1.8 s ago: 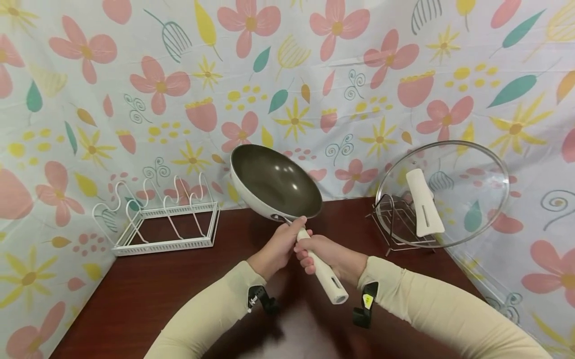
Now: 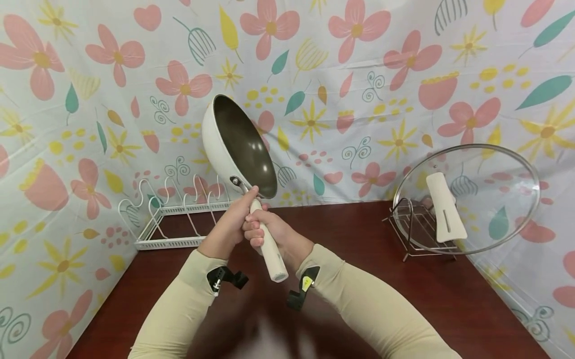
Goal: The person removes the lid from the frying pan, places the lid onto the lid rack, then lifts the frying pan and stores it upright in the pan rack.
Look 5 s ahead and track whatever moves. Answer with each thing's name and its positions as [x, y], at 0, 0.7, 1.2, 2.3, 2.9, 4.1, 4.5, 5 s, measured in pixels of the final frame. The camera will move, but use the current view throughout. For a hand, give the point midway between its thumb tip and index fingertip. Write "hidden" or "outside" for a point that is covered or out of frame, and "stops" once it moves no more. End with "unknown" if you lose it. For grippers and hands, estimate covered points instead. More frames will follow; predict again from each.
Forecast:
white frying pan: [239, 151] [220, 146] [210, 142] [189, 138] [183, 140] [179, 137] [178, 137] [180, 146]
left hand: [269, 196] [251, 193] [239, 190] [217, 187] [210, 189] [204, 188] [200, 189] [201, 195]
right hand: [260, 222] [239, 217] [230, 214] [206, 210] [199, 211] [190, 208] [186, 209] [187, 216]

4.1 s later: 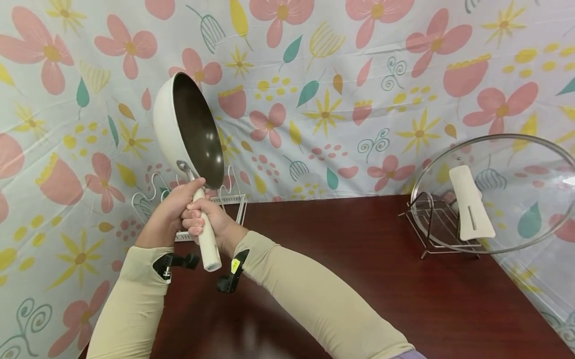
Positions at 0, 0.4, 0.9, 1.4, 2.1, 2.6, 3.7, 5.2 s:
white frying pan: [188, 135] [187, 134] [189, 143] [192, 149] [198, 154] [203, 157] [211, 168] [215, 177]
left hand: [215, 187] [211, 188] [212, 195] [215, 200] [218, 205] [220, 208] [227, 216] [230, 222]
right hand: [201, 209] [197, 211] [198, 217] [201, 223] [203, 226] [204, 228] [213, 235] [215, 240]

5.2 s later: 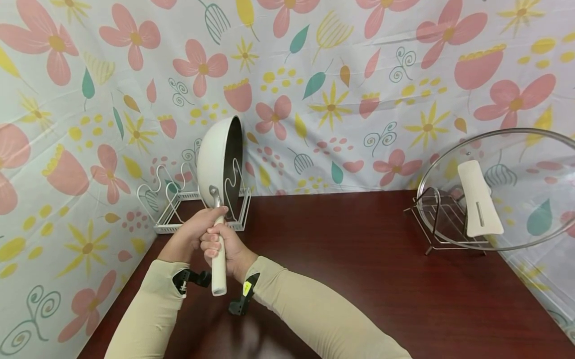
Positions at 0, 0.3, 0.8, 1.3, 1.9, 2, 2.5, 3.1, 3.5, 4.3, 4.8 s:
white frying pan: [219, 171] [220, 172] [222, 176] [221, 178] [221, 178] [222, 178] [222, 179] [222, 181] stops
left hand: [234, 216] [235, 217] [236, 219] [236, 221] [235, 220] [235, 221] [237, 222] [235, 224] [235, 226] [232, 231] [231, 232]
right hand: [219, 233] [220, 234] [222, 237] [222, 239] [220, 235] [220, 234] [220, 236] [217, 241] [214, 243] [211, 248] [208, 252]

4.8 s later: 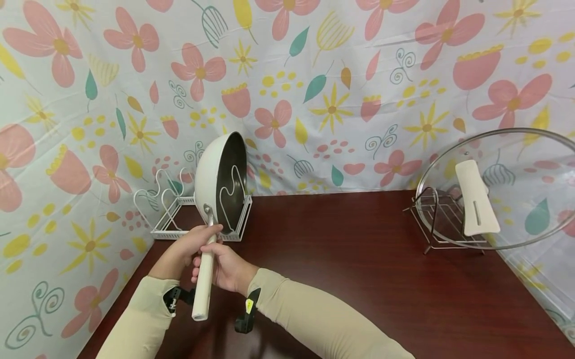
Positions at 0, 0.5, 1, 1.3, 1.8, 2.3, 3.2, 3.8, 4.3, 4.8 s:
right hand: [208, 253] [208, 254] [210, 256] [210, 258] [208, 260] [208, 262] [211, 265] [213, 267] stops

